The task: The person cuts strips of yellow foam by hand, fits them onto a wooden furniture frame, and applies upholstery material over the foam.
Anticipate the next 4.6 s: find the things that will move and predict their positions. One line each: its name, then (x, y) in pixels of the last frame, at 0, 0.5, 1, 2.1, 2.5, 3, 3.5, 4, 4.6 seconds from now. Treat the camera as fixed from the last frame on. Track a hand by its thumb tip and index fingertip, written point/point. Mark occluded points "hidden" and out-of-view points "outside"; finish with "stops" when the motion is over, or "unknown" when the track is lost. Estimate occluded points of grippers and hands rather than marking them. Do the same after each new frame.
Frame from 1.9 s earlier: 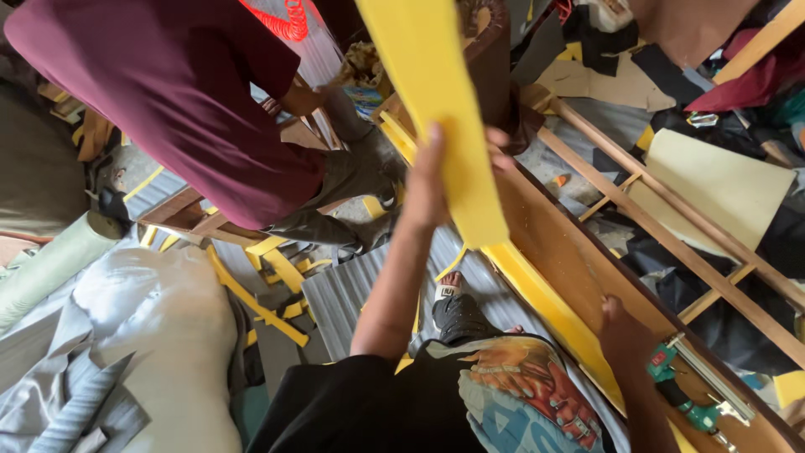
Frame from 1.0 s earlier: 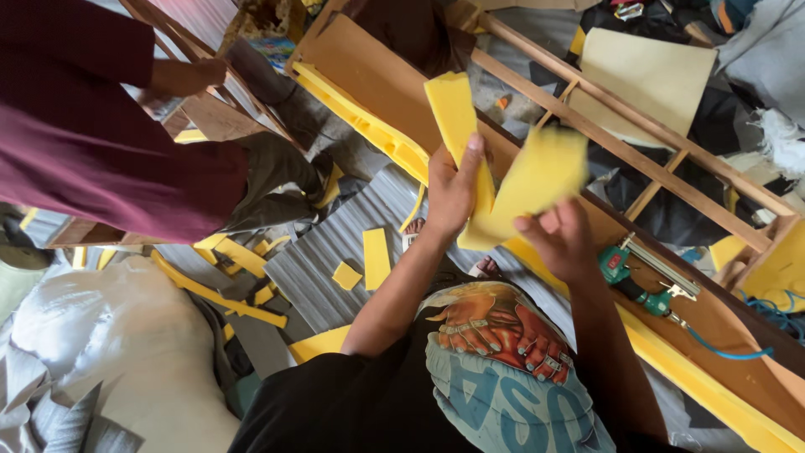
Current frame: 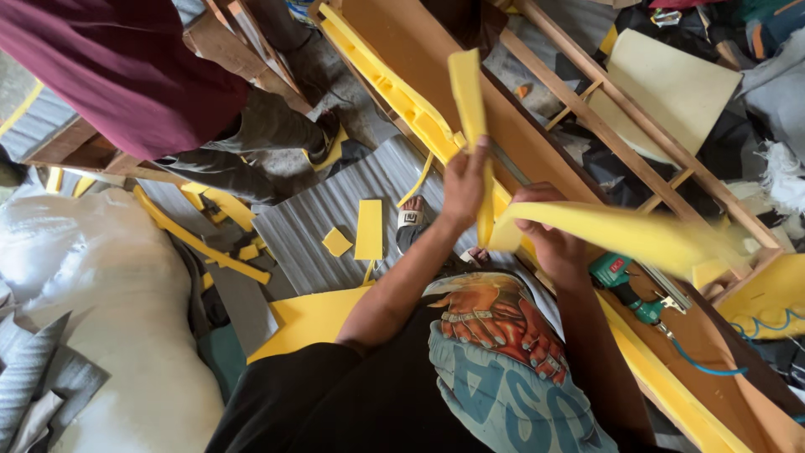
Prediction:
yellow foam strip: (616, 230) (651, 159) (422, 157) (378, 92) (372, 86) (363, 76) (371, 96) (363, 102) (345, 106)
yellow foam strip: (473, 128) (381, 176) (377, 210) stops
left hand: (485, 142)/(491, 168) (388, 186)/(382, 200) (418, 191)/(421, 179) (382, 98)/(375, 111) (421, 153)/(393, 114) (428, 150)/(395, 111) (425, 145)/(399, 121) (420, 157)/(401, 134) (360, 111)/(333, 92)
right hand: (518, 213)/(521, 201) (614, 177)/(624, 159) (460, 209)/(459, 196) (434, 159)/(436, 138) (434, 163)/(436, 141) (449, 174)/(442, 153) (448, 186)/(442, 163) (438, 190)/(436, 159) (436, 195)/(434, 166)

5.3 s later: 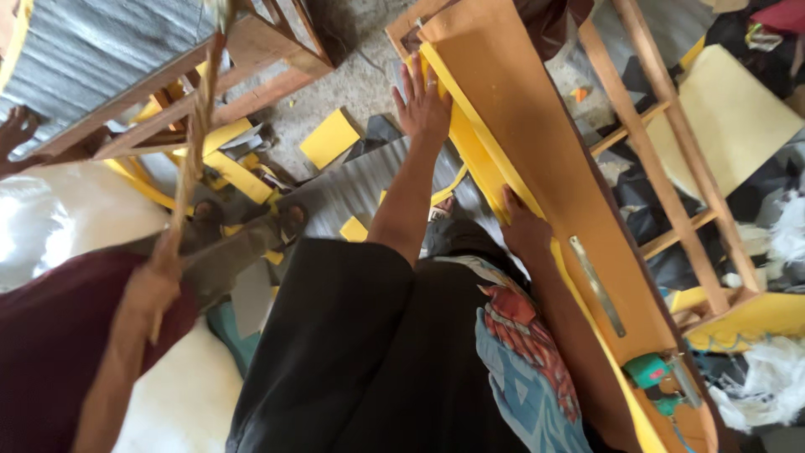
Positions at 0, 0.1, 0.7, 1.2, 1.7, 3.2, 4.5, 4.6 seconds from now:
yellow foam strip: (465, 136) (463, 142) (497, 146) (560, 152) (653, 175) stops
steel ruler: (597, 286) (597, 286) (597, 286) (597, 286) (618, 261) (664, 331) (654, 275) (666, 286)
green pneumatic staple gun: (660, 377) (660, 377) (660, 377) (660, 377) (660, 377) (676, 363) (678, 299) (691, 308)
brown upholstery sheet with tan backing: (604, 264) (604, 264) (604, 264) (604, 264) (604, 264) (629, 257) (609, 242) (607, 247)
left hand: (447, 99)/(428, 72) (449, 98)/(428, 70) (456, 90)/(440, 59) (491, 120)/(472, 81) (520, 180)/(511, 140) (613, 230)/(635, 214) (579, 282)/(594, 272) (575, 283)/(588, 272)
right hand: (501, 222)/(505, 188) (502, 226)/(506, 189) (497, 228)/(511, 193) (607, 290)/(612, 281) (614, 301)/(629, 290) (635, 362)/(657, 366) (636, 310)/(657, 299) (647, 315)/(667, 304)

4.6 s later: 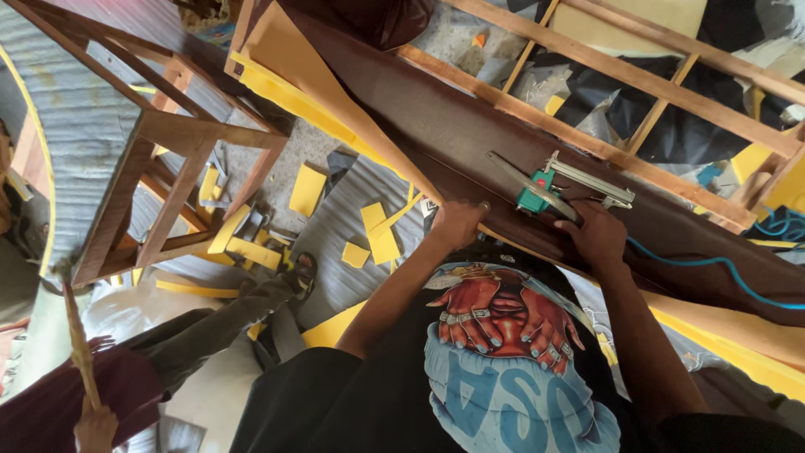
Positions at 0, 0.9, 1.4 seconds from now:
steel ruler: (535, 187) (466, 143) (466, 143)
green pneumatic staple gun: (569, 194) (584, 200) (584, 200)
brown upholstery sheet with tan backing: (484, 182) (508, 198) (536, 192)
left hand: (473, 228)/(480, 213) (472, 221)/(477, 213) (491, 215)/(495, 210)
right hand: (556, 222)/(571, 201) (596, 278)/(603, 267) (737, 344)/(738, 346)

